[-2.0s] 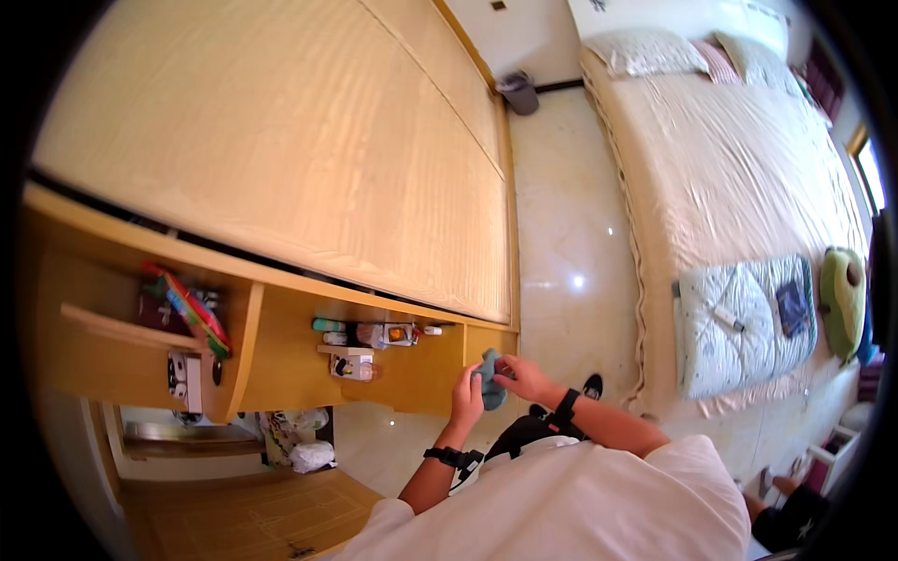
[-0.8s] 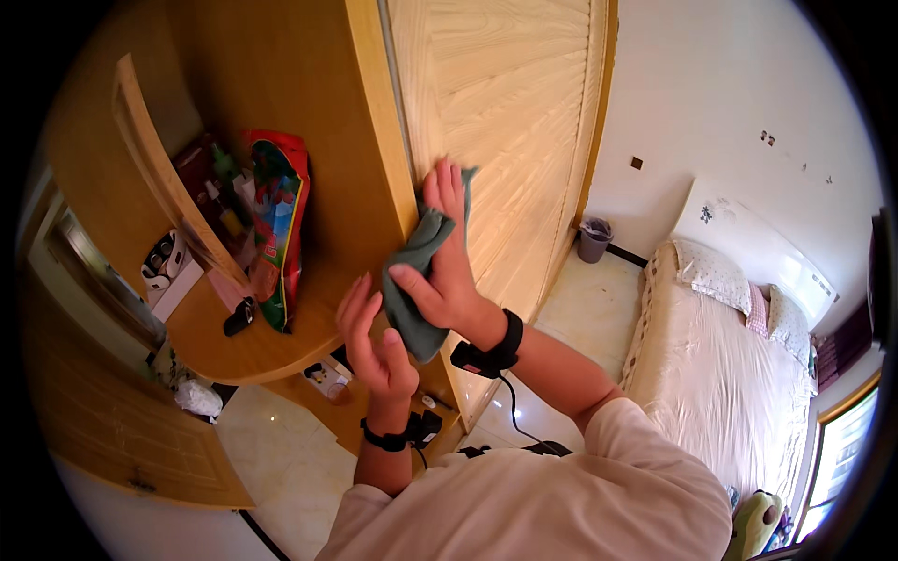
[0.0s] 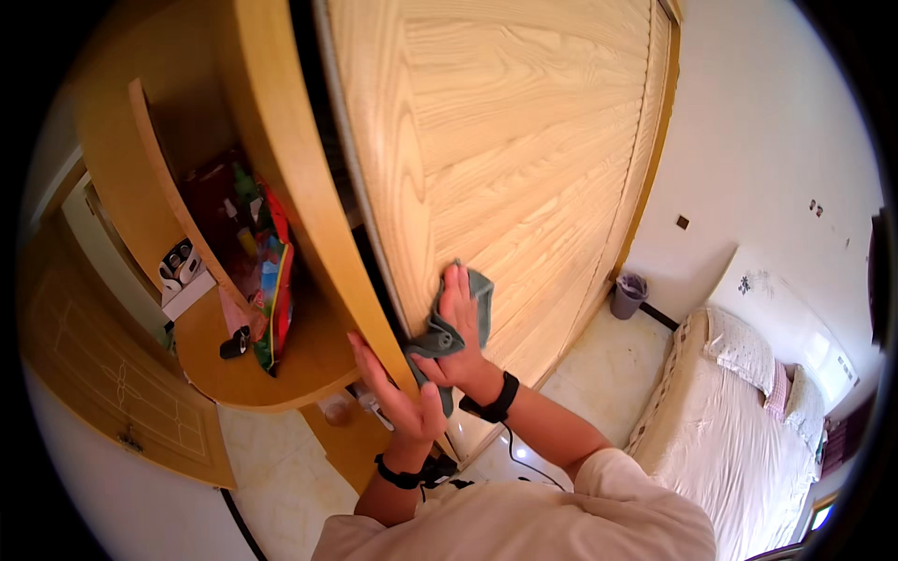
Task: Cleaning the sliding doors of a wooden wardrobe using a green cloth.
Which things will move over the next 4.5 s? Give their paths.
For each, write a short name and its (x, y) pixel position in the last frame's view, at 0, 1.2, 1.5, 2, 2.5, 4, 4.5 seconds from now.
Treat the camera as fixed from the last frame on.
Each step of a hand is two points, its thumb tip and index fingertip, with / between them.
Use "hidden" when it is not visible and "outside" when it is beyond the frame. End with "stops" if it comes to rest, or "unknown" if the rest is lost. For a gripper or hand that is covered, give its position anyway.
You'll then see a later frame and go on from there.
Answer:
green cloth: (455, 330) (529, 220) (572, 203) (559, 250) (605, 253) (630, 135) (650, 75)
left hand: (430, 379)/(356, 338) (410, 349)/(342, 368) (410, 345)/(344, 370) (532, 338)/(527, 322) (578, 277)/(578, 261) (593, 240)/(590, 231) (636, 187)/(638, 177)
right hand: (409, 345)/(444, 277) (496, 237)/(499, 168) (564, 164)/(593, 149) (545, 235)/(571, 209) (593, 243)/(594, 238) (614, 141)/(619, 116) (639, 74)/(645, 50)

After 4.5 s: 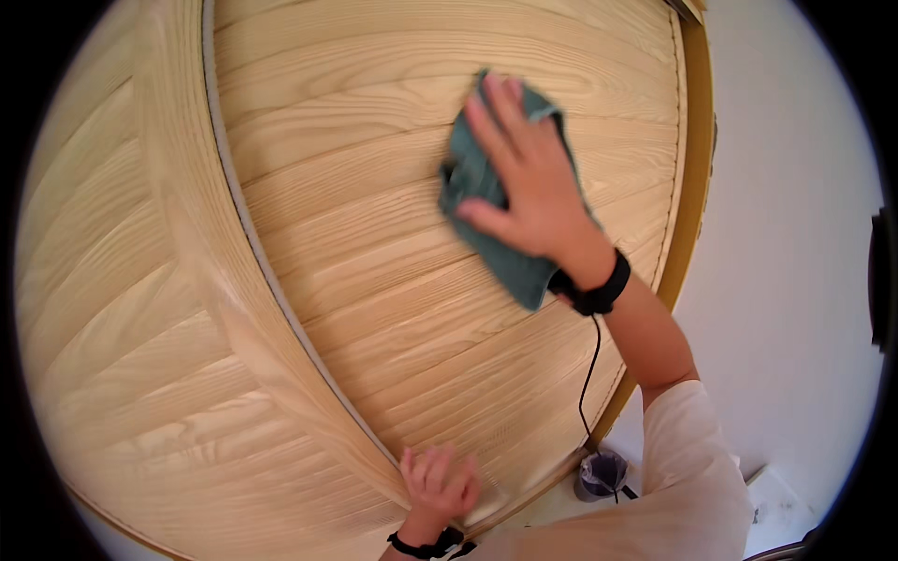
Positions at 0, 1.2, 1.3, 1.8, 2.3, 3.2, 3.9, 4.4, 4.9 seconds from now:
green cloth: (508, 189) (457, 182) (486, 179) (476, 174) (449, 166) (470, 169) (640, 205) (578, 345) (626, 316)
left hand: (464, 470)/(465, 458) (439, 424)/(416, 404) unknown
right hand: (457, 201)/(468, 99) (403, 188)/(426, 61) (423, 183)/(440, 62) (420, 176)/(429, 58) (400, 168)/(391, 56) (435, 166)/(423, 64) (642, 172)/(662, 153) (557, 337)/(597, 297) (618, 296)/(635, 292)

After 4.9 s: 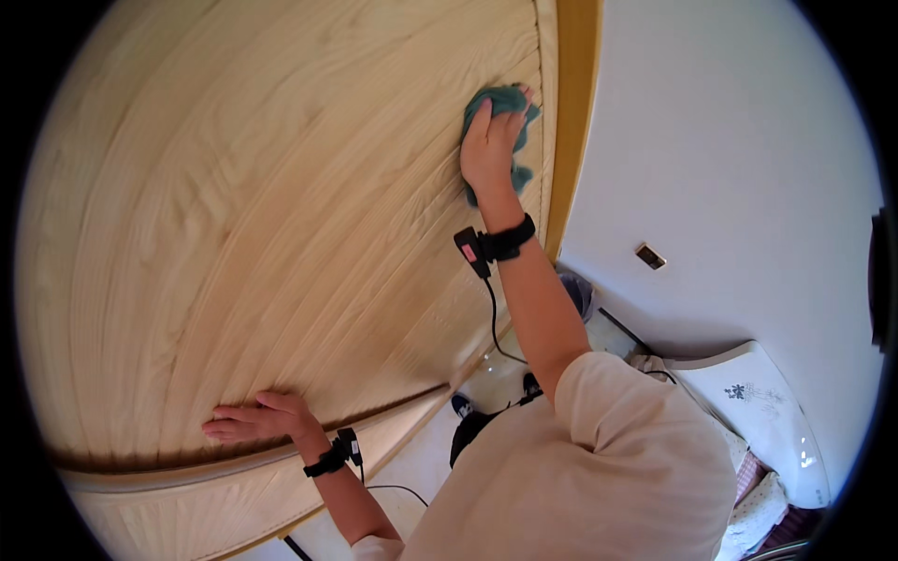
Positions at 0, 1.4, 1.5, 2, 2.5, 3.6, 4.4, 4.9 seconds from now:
green cloth: (498, 133) (486, 204) (497, 196) (491, 228) (437, 309) (438, 346) (412, 356) (540, 225)
right hand: (473, 108)/(508, 91) (467, 207)/(498, 165) (481, 197)/(508, 159) (503, 206)/(521, 195) (447, 286)/(468, 277) (462, 316)/(458, 327) (421, 330)/(391, 335) (567, 184)/(507, 172)

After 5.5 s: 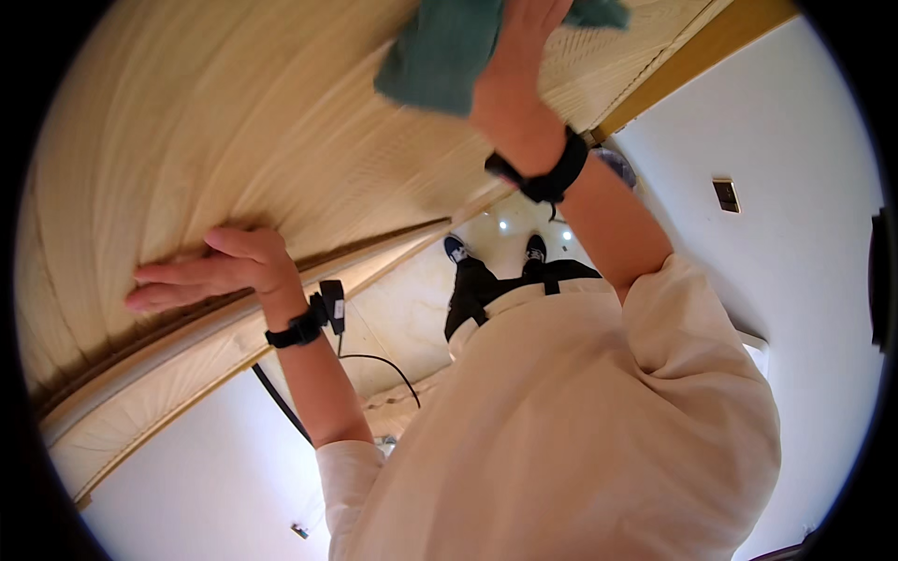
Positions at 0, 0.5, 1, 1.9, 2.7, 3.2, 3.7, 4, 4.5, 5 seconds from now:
green cloth: (456, 49) (457, 140) (567, 37) (554, 23) (556, 7) (589, 48) (542, 94) (539, 106) (601, 52) (604, 72)
right hand: (427, 1)/outside (429, 171)/(412, 139) (545, 14)/outside (507, 10)/outside outside (628, 14)/(614, 5) (521, 98)/(549, 83) (507, 92)/(518, 79) (624, 22)/(649, 12) (620, 53)/(608, 41)

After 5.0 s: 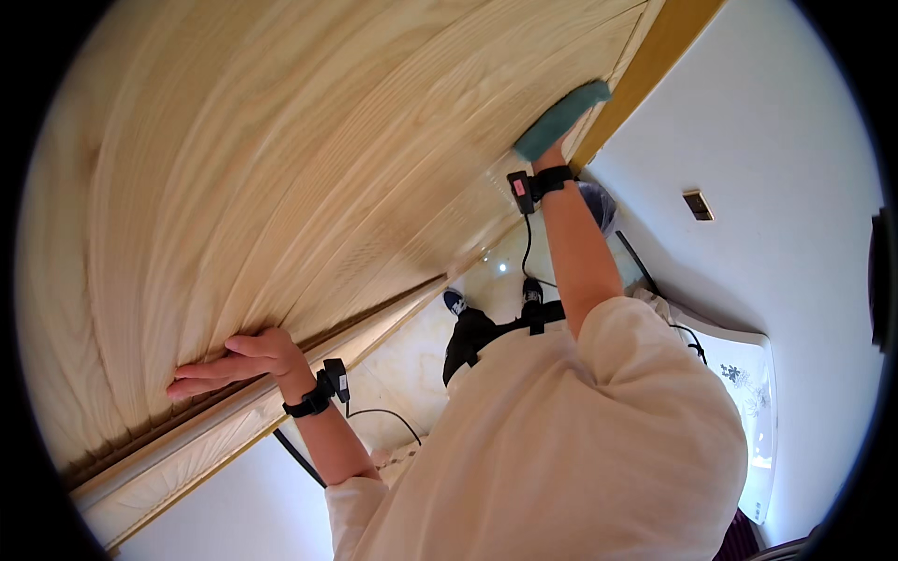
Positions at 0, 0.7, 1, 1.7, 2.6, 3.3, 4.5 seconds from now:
green cloth: (561, 119) (426, 155) (541, 70) (529, 162) (458, 285) (297, 347) (175, 337)
right hand: (572, 97)/(561, 85) (397, 148)/(444, 97) (503, 53)/(564, 18) (535, 136)/(517, 129) (412, 294)/(389, 291) (436, 204)/(382, 195) (341, 133)/(321, 56)

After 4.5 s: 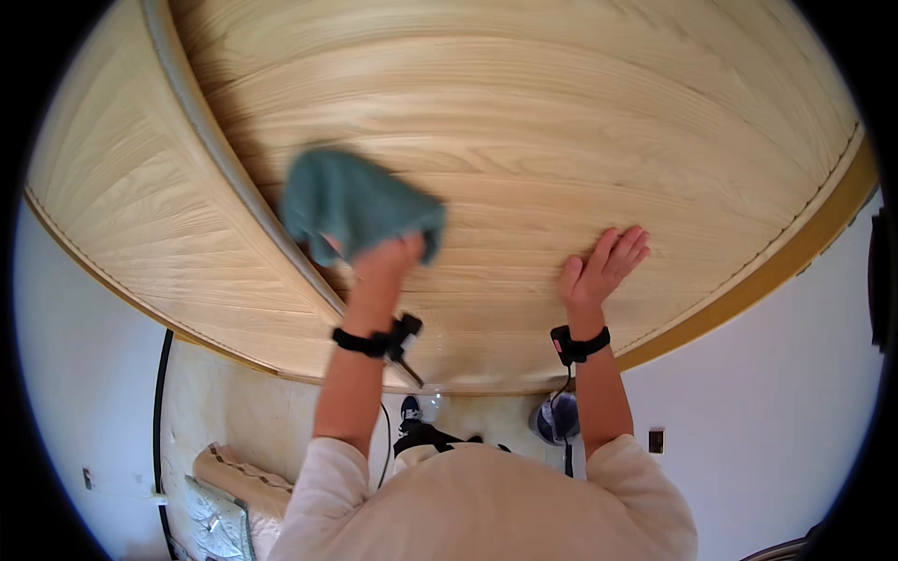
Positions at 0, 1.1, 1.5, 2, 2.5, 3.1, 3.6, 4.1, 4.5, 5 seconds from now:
green cloth: (358, 206) (434, 144) (509, 188) (453, 286) (321, 230) (394, 314) (306, 276) (275, 277) (323, 248) (399, 323)
left hand: (412, 208)/(382, 175) (482, 160)/(458, 109) (544, 213)/(541, 172) (464, 285)/(461, 266) (363, 217)/(348, 201) (428, 309)/(422, 294) (340, 267)/(328, 254) (311, 267)/(302, 267) (371, 250)/(358, 239) (416, 331)/(416, 317)

